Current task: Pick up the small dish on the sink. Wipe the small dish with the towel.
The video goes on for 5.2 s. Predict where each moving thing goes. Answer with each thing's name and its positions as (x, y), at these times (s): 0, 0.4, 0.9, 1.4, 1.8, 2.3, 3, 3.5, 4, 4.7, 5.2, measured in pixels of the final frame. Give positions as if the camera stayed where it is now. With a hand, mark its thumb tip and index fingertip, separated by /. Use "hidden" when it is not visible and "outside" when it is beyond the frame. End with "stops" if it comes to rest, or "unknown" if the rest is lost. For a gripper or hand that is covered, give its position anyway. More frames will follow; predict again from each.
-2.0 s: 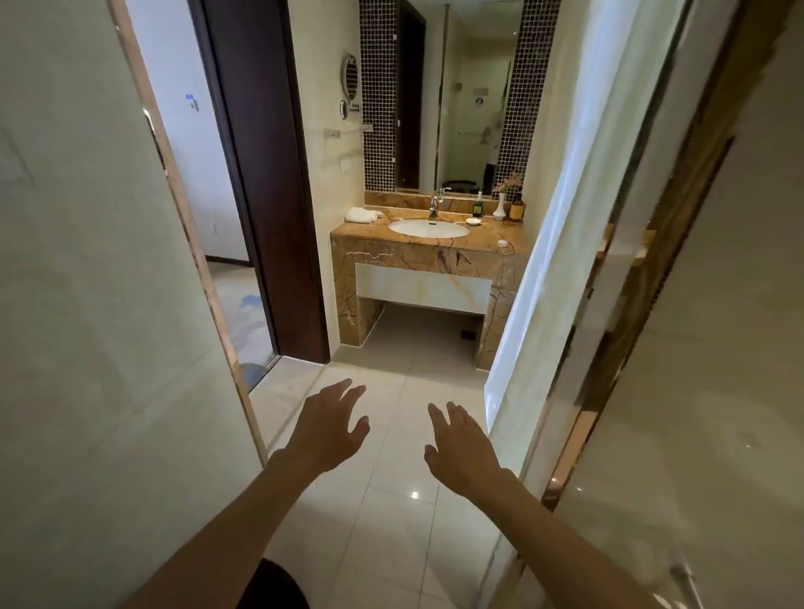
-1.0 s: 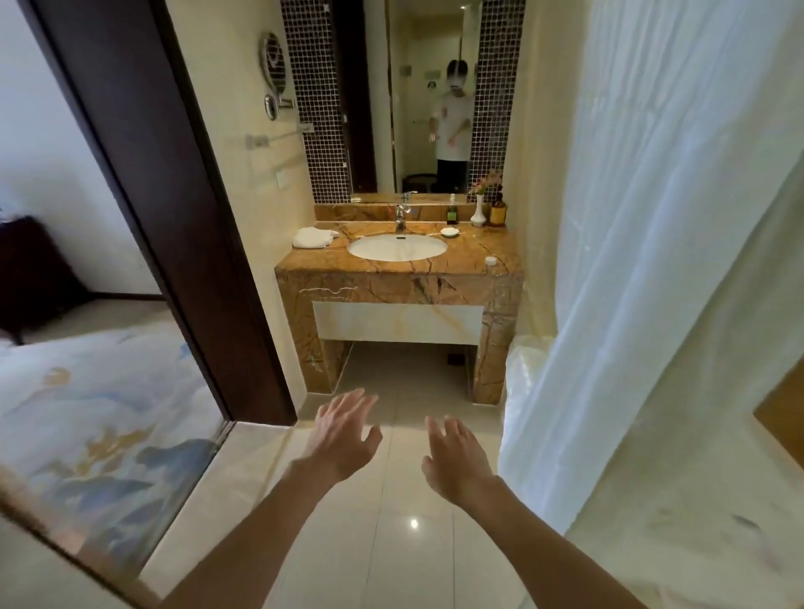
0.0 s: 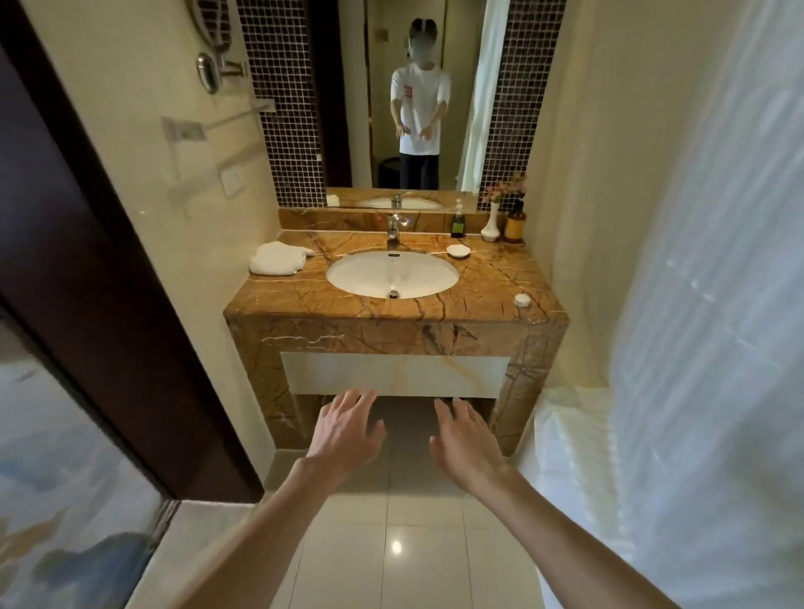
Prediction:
small white dish: (459, 251) (459, 251) (459, 251) (459, 251) (459, 251) (459, 251) (459, 252) (433, 251) (414, 255) (372, 253) (320, 254)
left hand: (383, 416)/(374, 386) (399, 339)/(394, 318) (416, 278)/(412, 263) (426, 247)/(424, 239) (440, 244)/(437, 239) (443, 245)/(438, 245) (453, 257)/(457, 256) (430, 258)/(433, 253) (415, 263)/(417, 260) (359, 249)/(362, 252) (312, 252)/(310, 253)
right hand: (431, 435)/(438, 396) (440, 349)/(444, 326) (445, 285)/(446, 271) (445, 253)/(447, 243) (456, 250)/(456, 242) (466, 241)/(463, 237) (464, 244)/(459, 248) (438, 239)/(436, 247) (416, 245)/(419, 244) (379, 250)/(385, 249) (327, 247)/(331, 251)

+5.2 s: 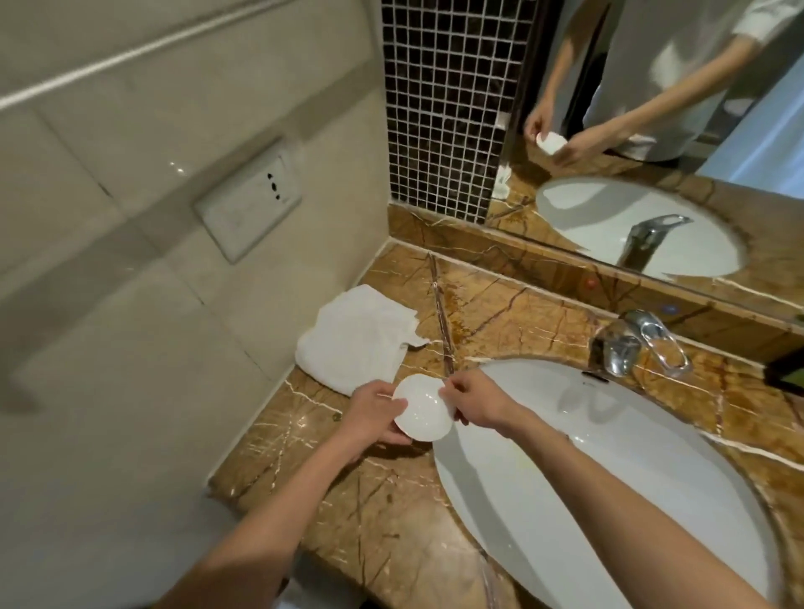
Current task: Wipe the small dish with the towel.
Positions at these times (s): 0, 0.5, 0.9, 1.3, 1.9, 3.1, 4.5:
small white dish: (423, 407) (331, 383) (318, 365) (332, 367) (338, 375) (344, 372) (339, 382)
left hand: (405, 403)/(401, 395) (324, 389)/(317, 381) (320, 382)/(311, 370) (339, 382)/(337, 377) (340, 371)/(329, 357) (362, 390)/(340, 358) (337, 368)/(338, 373)
right hand: (445, 388)/(451, 409) (381, 338)/(401, 317) (365, 344)/(376, 335) (355, 362)/(351, 350) (361, 372)/(354, 360) (362, 362)/(361, 365) (363, 368)/(369, 369)

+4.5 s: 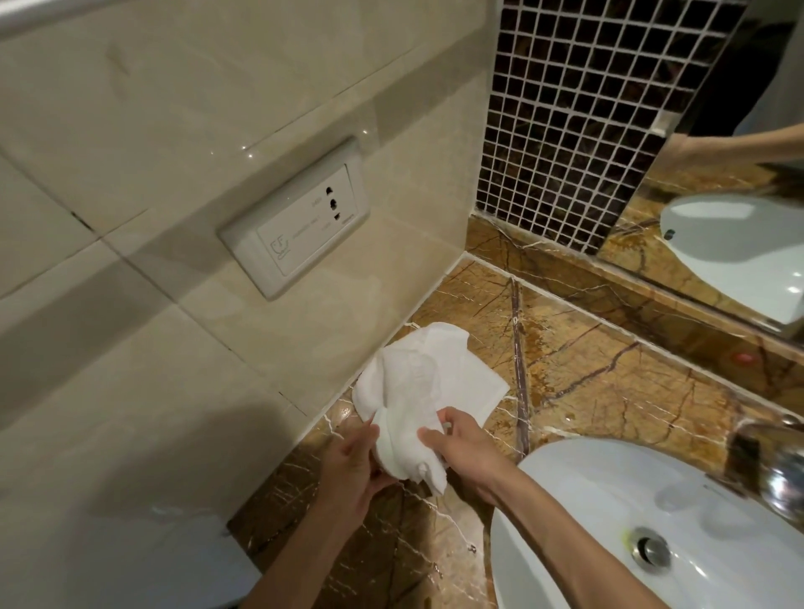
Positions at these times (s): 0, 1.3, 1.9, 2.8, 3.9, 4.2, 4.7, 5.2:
small white dish: (387, 443) (392, 442) (428, 434) (411, 434) (388, 417) (407, 441) (398, 433) (411, 448)
left hand: (387, 428)/(386, 426) (390, 414)/(391, 418) (420, 419)/(405, 407) (414, 446)/(408, 463) (396, 426)/(400, 429) (408, 460)/(406, 432) (394, 430)/(403, 450) (418, 445)/(413, 469)
right hand: (417, 427)/(424, 428) (410, 422)/(416, 418) (434, 426)/(452, 402) (428, 400)/(435, 376) (414, 429)/(424, 404) (433, 405)/(442, 381) (426, 436)/(435, 405) (434, 438)/(438, 407)

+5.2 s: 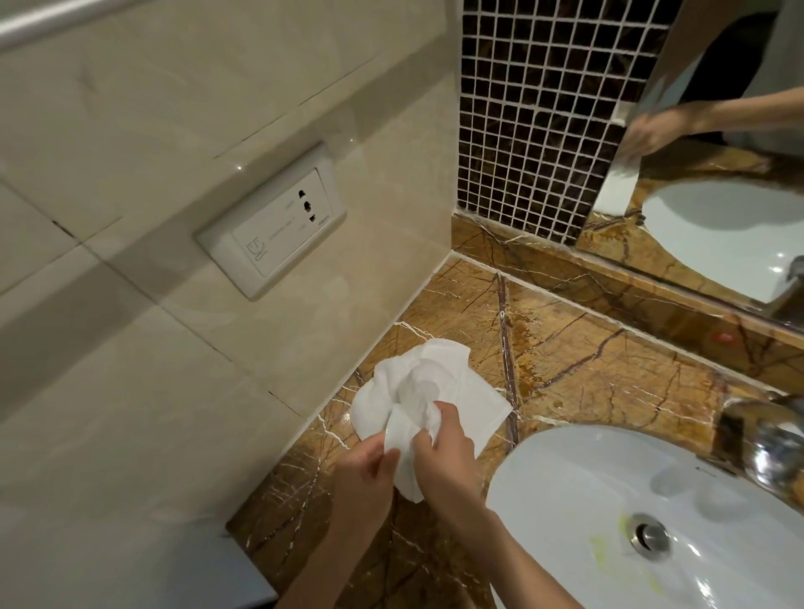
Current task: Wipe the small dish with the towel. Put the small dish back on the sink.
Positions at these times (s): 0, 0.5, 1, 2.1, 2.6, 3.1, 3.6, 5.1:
small white dish: (398, 439) (384, 444) (389, 433) (436, 408) (568, 445) outside outside outside
white hand towel: (426, 396) (423, 393) (427, 381) (432, 376) stops
left hand: (405, 436)/(401, 460) (383, 445)/(376, 477) (387, 437)/(404, 434) (420, 421)/(437, 398) (551, 461)/(558, 428) outside outside outside
right hand: (422, 429)/(425, 400) (429, 411)/(428, 387) (418, 410)/(416, 384) (452, 366)/(441, 386) (591, 463)/(577, 436) outside outside outside

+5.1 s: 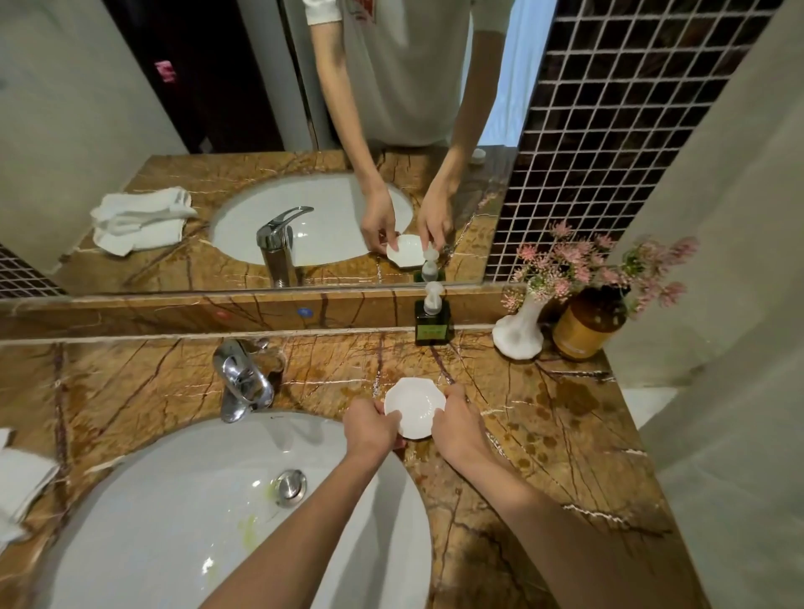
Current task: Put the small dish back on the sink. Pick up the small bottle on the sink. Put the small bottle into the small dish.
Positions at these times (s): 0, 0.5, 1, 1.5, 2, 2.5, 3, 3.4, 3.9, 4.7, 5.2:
small round white container: outside outside outside outside outside outside outside outside outside (448, 454) (413, 413)
small round white lid: hidden hidden hidden hidden hidden hidden outside outside outside (380, 481) (381, 441)
left hand: (391, 415)/(392, 423) (398, 419)/(395, 428) (404, 458)/(401, 418) (507, 606)/(501, 530) outside outside outside outside outside (386, 507)/(373, 489) (383, 462)/(374, 450)
right hand: (445, 410)/(448, 393) (440, 406)/(447, 394) (441, 455)/(450, 427) outside/(537, 547) outside outside outside outside outside (443, 463)/(445, 434) (410, 417)/(412, 393)

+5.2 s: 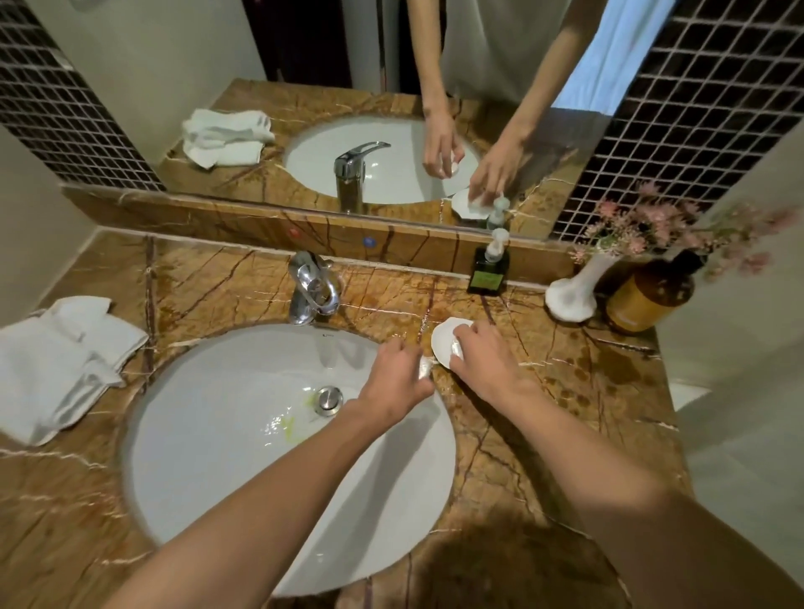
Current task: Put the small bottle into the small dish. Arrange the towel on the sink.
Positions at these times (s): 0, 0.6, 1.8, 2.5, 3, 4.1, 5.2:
white hand towel: (60, 364) (60, 364) (60, 364) (60, 364) (60, 364) (27, 365) (57, 366)
small round white container: (457, 349) (451, 347) (479, 348) (469, 341) (469, 341) hidden hidden
small round white lid: (425, 367) (432, 360) (464, 343) (460, 338) (460, 338) hidden hidden
left hand: (425, 383)/(419, 373) (434, 374)/(428, 363) (454, 356)/(457, 343) (420, 367)/(418, 341) (188, 469)/(179, 437) (7, 404)/outside (47, 337)/(49, 313)
right hand: (454, 352)/(458, 332) (449, 351)/(452, 332) (473, 341)/(474, 341) (431, 365)/(427, 347) (243, 456)/(228, 415) (83, 378)/(79, 352) (119, 317)/(116, 316)

